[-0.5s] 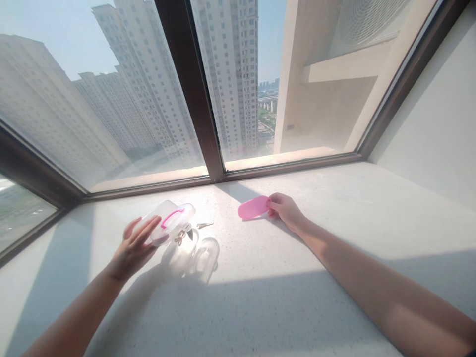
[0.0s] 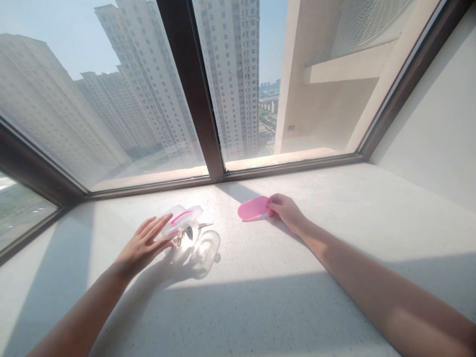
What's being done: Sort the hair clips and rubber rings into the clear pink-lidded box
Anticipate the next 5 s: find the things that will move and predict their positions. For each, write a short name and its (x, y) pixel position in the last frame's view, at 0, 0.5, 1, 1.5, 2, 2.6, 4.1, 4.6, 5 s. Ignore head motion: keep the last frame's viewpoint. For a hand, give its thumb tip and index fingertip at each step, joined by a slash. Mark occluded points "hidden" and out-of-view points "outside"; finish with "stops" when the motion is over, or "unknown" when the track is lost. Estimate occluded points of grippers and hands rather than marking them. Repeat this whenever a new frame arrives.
clear plastic box with pink handle: (178, 222) (165, 204) (183, 194) stops
pink oval tray: (254, 208) (254, 207) (255, 208) (249, 210) (221, 200) (186, 216) stops
left hand: (168, 241)/(177, 236) (175, 226)/(151, 195) (187, 202)/(181, 188) (193, 194)/(189, 183) (223, 212)/(221, 192) (191, 220)/(190, 209) (240, 219)/(227, 229) (237, 214)/(226, 226) (236, 213)/(227, 226)
right hand: (266, 204)/(268, 204) (267, 204)/(268, 204) (268, 205)/(268, 198) (262, 207)/(262, 202) (258, 212)/(257, 203) (260, 216)/(256, 211) (273, 217)/(263, 216) (273, 222)/(268, 225) (268, 221)/(266, 223)

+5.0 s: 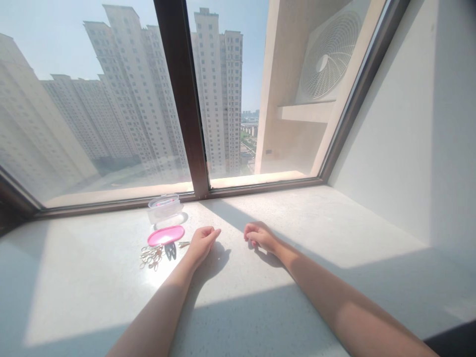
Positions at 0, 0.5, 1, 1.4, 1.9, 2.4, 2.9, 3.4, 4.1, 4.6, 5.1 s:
left hand: (221, 230)/(212, 243) (224, 232)/(215, 244) (225, 234)/(216, 246) (225, 231)/(219, 244) (222, 234)/(219, 245) stops

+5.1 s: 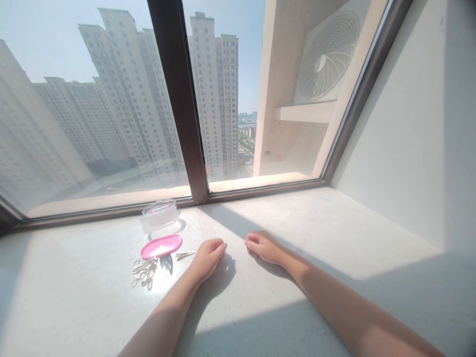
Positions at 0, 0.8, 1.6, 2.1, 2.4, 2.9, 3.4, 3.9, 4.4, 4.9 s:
clear plastic box with pink handle: (160, 217) (160, 217) (160, 217) (160, 217) (160, 217) (160, 217) (160, 217) (160, 217) (160, 217) (161, 207)
left hand: (225, 245)/(222, 259) (226, 245)/(222, 260) (226, 245)/(222, 260) (226, 246)/(223, 260) (226, 246)/(223, 260) (227, 246)/(223, 260) (227, 246)/(223, 260) (186, 220)/(186, 229) (152, 222)/(144, 215) (156, 215)/(148, 211)

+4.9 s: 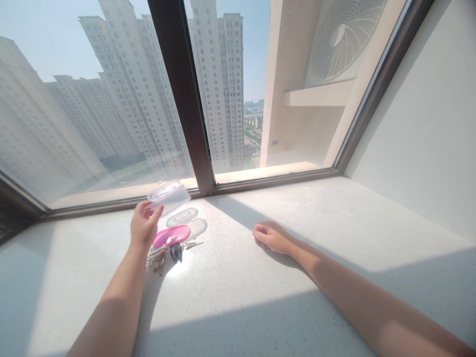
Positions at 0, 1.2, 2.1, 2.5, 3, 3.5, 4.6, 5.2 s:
clear plastic box with pink handle: (168, 198) (239, 215) stops
pink oval tray: (171, 237) (171, 237) (171, 236) (179, 237) (207, 246) (233, 250) (244, 247) (248, 244)
black hair clips: (176, 253) (176, 253) (176, 253) (179, 259) (199, 274) (220, 278) (222, 271) (222, 274)
slim beige hair clip: (193, 245) (193, 245) (193, 245) (196, 245) (217, 258) hidden (242, 267) (242, 267)
left hand: (163, 206)/(156, 203) (231, 226)/(223, 206) (165, 232)/(164, 223) (189, 240)/(186, 227) (213, 256)/(215, 238) (231, 259)/(232, 241) unknown
right hand: (253, 234)/(259, 241) (256, 225)/(255, 206) (259, 216)/(262, 204) (261, 217)/(262, 205) (262, 217)/(261, 207) (243, 265)/(236, 258) (246, 257)/(245, 249) (241, 289)/(219, 270)

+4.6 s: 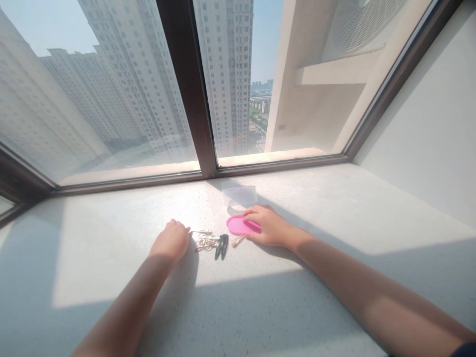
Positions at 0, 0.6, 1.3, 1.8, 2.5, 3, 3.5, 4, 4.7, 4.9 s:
gold bow hair clip: (206, 243) (206, 243) (210, 244) (205, 239) (210, 226) (212, 223) (220, 219) (222, 212) stops
gold bow hair clip: hidden hidden (223, 240) (232, 232) (240, 218) (239, 209) (240, 209) (253, 206) (249, 208) (246, 209)
right hand: (245, 236)/(245, 228) (239, 263)/(219, 246) (234, 253)/(224, 244) (242, 230)/(234, 230) (247, 216)/(243, 219) (248, 212)/(248, 213) (242, 220)/(238, 218) (253, 217)/(250, 216) (245, 218)/(245, 219) (244, 220)/(243, 220)

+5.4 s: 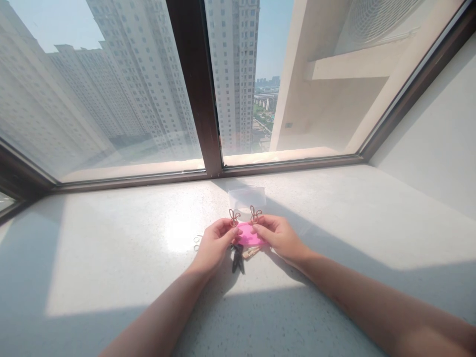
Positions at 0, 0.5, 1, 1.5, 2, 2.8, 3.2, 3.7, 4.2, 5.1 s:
gold bow hair clip: (255, 214) (255, 214) (245, 220) (247, 230) (271, 205) (262, 208) (256, 214) (256, 214) stops
left hand: (243, 229)/(240, 227) (241, 227)/(238, 223) (246, 232)/(244, 230) (249, 237)/(245, 240) (241, 230)/(240, 231) (237, 225)/(239, 226) (239, 227)/(239, 231) stops
right hand: (253, 227)/(250, 228) (253, 227)/(250, 225) (247, 236)/(241, 239) (249, 244)/(246, 250) (265, 219)/(266, 228) (257, 222)/(260, 232) (255, 227)/(261, 239) (255, 227)/(258, 237) (255, 229)/(258, 239) (252, 229)/(257, 243)

